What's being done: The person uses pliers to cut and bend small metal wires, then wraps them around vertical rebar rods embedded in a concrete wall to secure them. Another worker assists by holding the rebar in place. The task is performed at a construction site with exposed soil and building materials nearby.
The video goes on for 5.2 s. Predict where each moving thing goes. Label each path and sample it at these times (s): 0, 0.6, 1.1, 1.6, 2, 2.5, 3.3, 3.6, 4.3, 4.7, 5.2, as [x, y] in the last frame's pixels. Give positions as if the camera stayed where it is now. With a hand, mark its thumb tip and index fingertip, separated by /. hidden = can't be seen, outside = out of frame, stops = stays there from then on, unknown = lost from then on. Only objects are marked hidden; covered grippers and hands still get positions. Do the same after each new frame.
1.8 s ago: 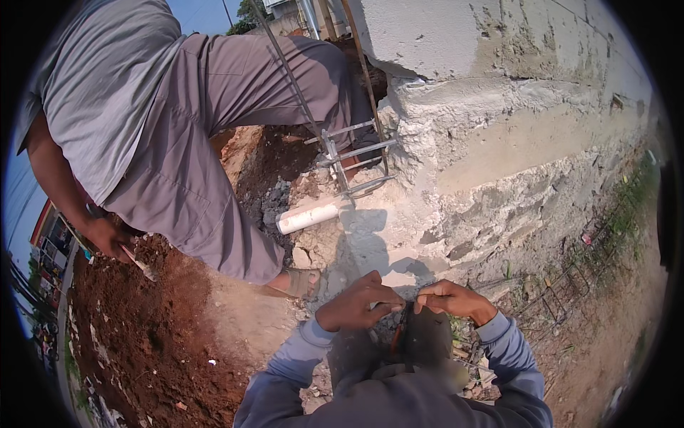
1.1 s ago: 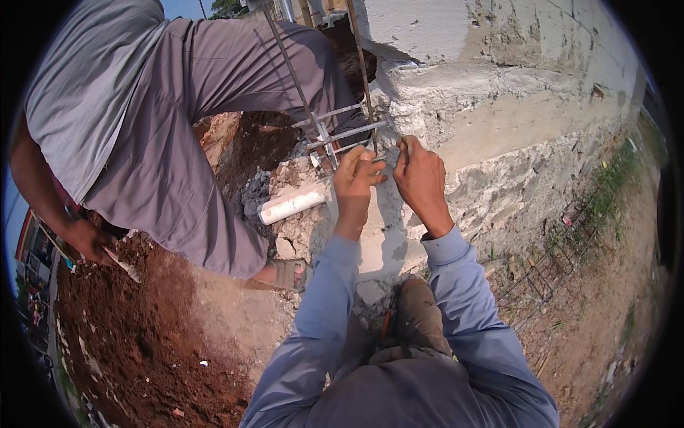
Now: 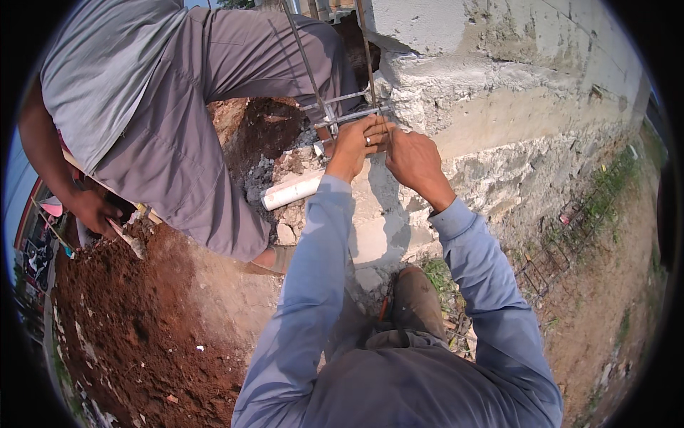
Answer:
pliers with orange and blue handles: [384, 307] [384, 307] [385, 300] [387, 293] [388, 288] [409, 192] [410, 157] [413, 157] [411, 166] [408, 166] [426, 142]
short thin tie wire: [386, 124] [387, 116] [388, 109] [395, 109] [385, 113] stops
left hand: [372, 117]/[384, 121] [376, 115]/[380, 119] [384, 110]/[383, 123] [386, 112]/[385, 125] [378, 115]/[372, 123] [368, 120]/[371, 117] [371, 127]/[370, 115] [374, 126]/[369, 115] [396, 123]/[408, 135] [409, 131]/[418, 147] [419, 119]/[435, 137]
right hand: [391, 149]/[396, 144] [396, 185]/[392, 203] [377, 301]/[378, 300] [373, 303]/[379, 296] [391, 298]/[392, 286] [413, 231]/[404, 181] [418, 187]/[409, 154] [412, 177]/[423, 165] [400, 192]/[407, 182] [415, 183]/[408, 198] [446, 165]/[456, 159]

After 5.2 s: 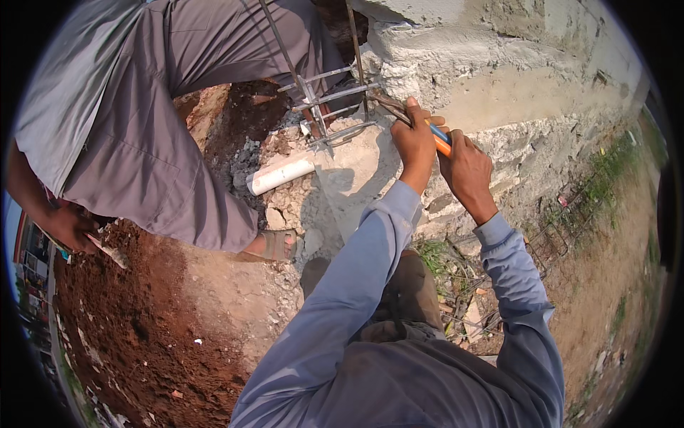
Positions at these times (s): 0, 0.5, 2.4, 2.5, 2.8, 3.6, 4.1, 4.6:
pliers with orange and blue handles: [421, 125] [413, 133] [411, 150] [401, 149] [407, 151] [392, 177] [381, 282] [354, 289]
left hand: [413, 97]/[430, 117] [406, 111]/[428, 129] [419, 120]/[424, 136] [395, 107]/[408, 128] [401, 107]/[408, 130] [401, 120]/[405, 144] [368, 260]/[374, 264] [318, 267]/[322, 270]
right hand: [443, 148]/[454, 142] [423, 160]/[439, 160] [410, 196]/[423, 186] [400, 206]/[405, 198] [413, 184]/[425, 174] [378, 226]/[386, 214] [385, 297]/[365, 297] [371, 295]/[356, 287]

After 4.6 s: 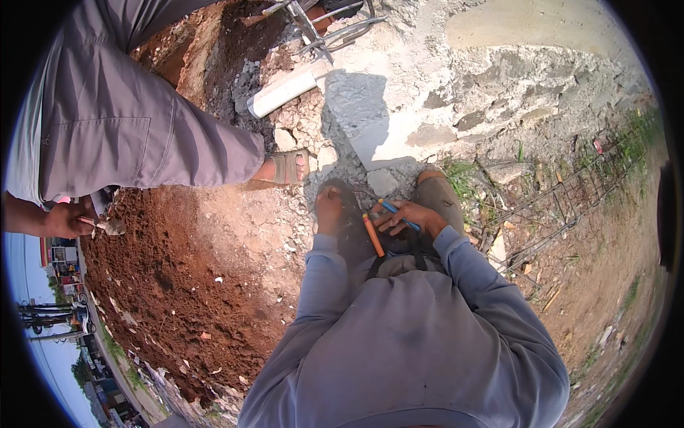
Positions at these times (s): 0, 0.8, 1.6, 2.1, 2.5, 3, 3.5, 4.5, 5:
pliers with orange and blue handles: [375, 214] [375, 209] [375, 209] [375, 209] [375, 209] [375, 209] [375, 209] [404, 203] [441, 96]
short thin tie wire: hidden [374, 167] [384, 45] [380, 23] [385, 21] [384, 36] [388, 40] [375, 34] [380, 31]
left hand: [335, 189]/[340, 192] [363, 160]/[358, 158] [377, 74]/[378, 71] [373, 49]/[376, 54] [383, 36]/[383, 42] [382, 22]/[385, 40] [387, 22]/[381, 22] [374, 47]/[366, 44] [380, 42]/[378, 45]
right hand: [393, 222]/[377, 212] [384, 172]/[378, 170] [398, 10]/[401, 6] [396, 12]/[401, 10] [399, 22]/[406, 23] [386, 39]/[384, 42] [391, 66]/[379, 66] [400, 217]/[404, 210] [434, 157]/[412, 127]

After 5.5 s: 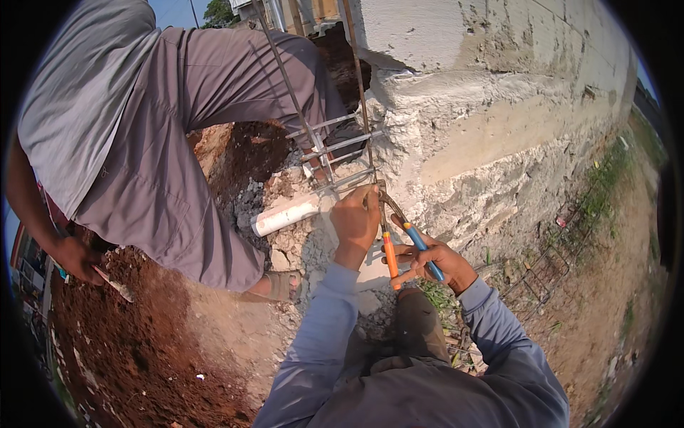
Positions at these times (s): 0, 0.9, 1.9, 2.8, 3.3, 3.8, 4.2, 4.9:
pliers with orange and blue handles: [397, 230] [400, 226] [398, 232] [349, 222] [411, 223] [401, 223] stops
left hand: [374, 188]/[371, 187] [395, 202]/[398, 218] [409, 206]/[405, 230] [347, 218]/[354, 232] [415, 205]/[423, 221] [395, 192]/[409, 214] stops
right hand: [418, 265]/[397, 226] [401, 250]/[397, 251] [395, 261]/[405, 256] [323, 241]/[323, 250] [418, 256]/[423, 247] [414, 235]/[409, 255] [406, 252]/[420, 240] [413, 247]/[408, 250]

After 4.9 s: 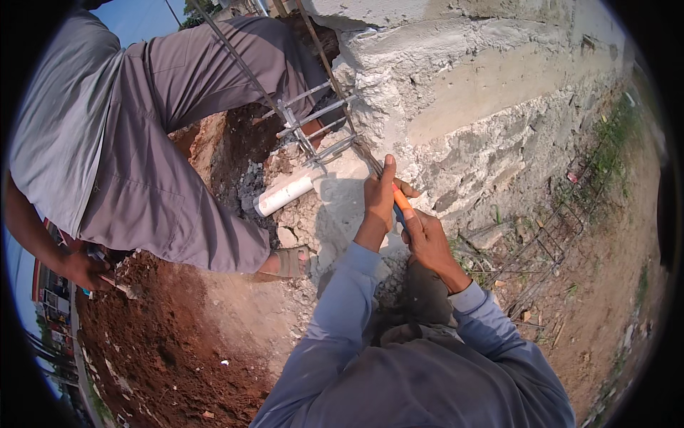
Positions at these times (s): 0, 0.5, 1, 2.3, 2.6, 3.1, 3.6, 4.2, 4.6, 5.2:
pliers with orange and blue handles: [393, 193] [390, 193] [388, 198] [379, 220] [386, 198] [377, 216] [326, 313] [345, 317] [358, 321] [391, 273]
left hand: [384, 155]/[395, 177] [377, 160]/[394, 180] [388, 171]/[396, 186] [369, 216]/[365, 208] [374, 224]/[378, 214] [362, 234]/[370, 232] [315, 288]/[321, 300] [344, 296]/[345, 309] [362, 295]/[362, 308] [408, 263]/[404, 271]
right hand: [407, 213]/[404, 215] [414, 210]/[395, 221] [388, 230]/[392, 231] [394, 258]/[383, 229] [386, 222]/[387, 211] [380, 240]/[383, 228] [445, 275]/[444, 277] [450, 240]/[457, 233] [438, 261]/[438, 259] [408, 269]/[411, 266]

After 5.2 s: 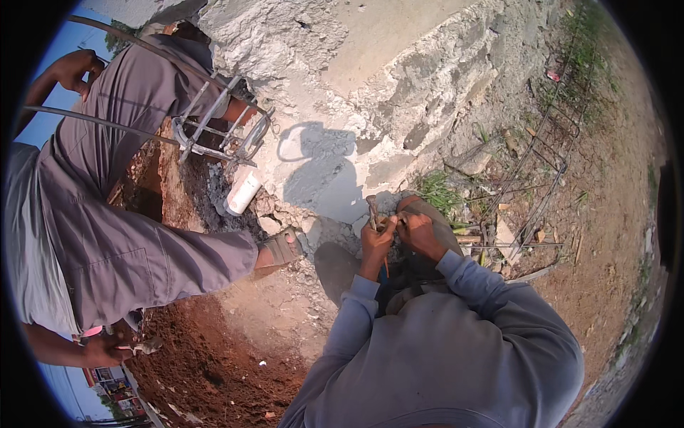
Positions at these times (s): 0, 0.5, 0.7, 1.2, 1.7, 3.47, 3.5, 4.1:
pliers with orange and blue handles: [378, 235] [337, 285] [290, 319] [321, 320] [335, 324] [350, 324] stops
bent metal rod: hidden hidden hidden [481, 235] [479, 237] [449, 204] [450, 203] [508, 225]
left hand: [393, 219]/[392, 229] [349, 263]/[345, 270] [301, 307]/[299, 311] [337, 316]/[333, 318] [349, 315]/[343, 319] [365, 316]/[363, 320] stops
right hand: [397, 223]/[399, 219] [422, 205]/[426, 198] [445, 198]/[449, 189] [478, 255]/[481, 243] [478, 258]/[478, 252] [459, 203]/[461, 198] [461, 201]/[464, 195] [510, 226]/[509, 230]

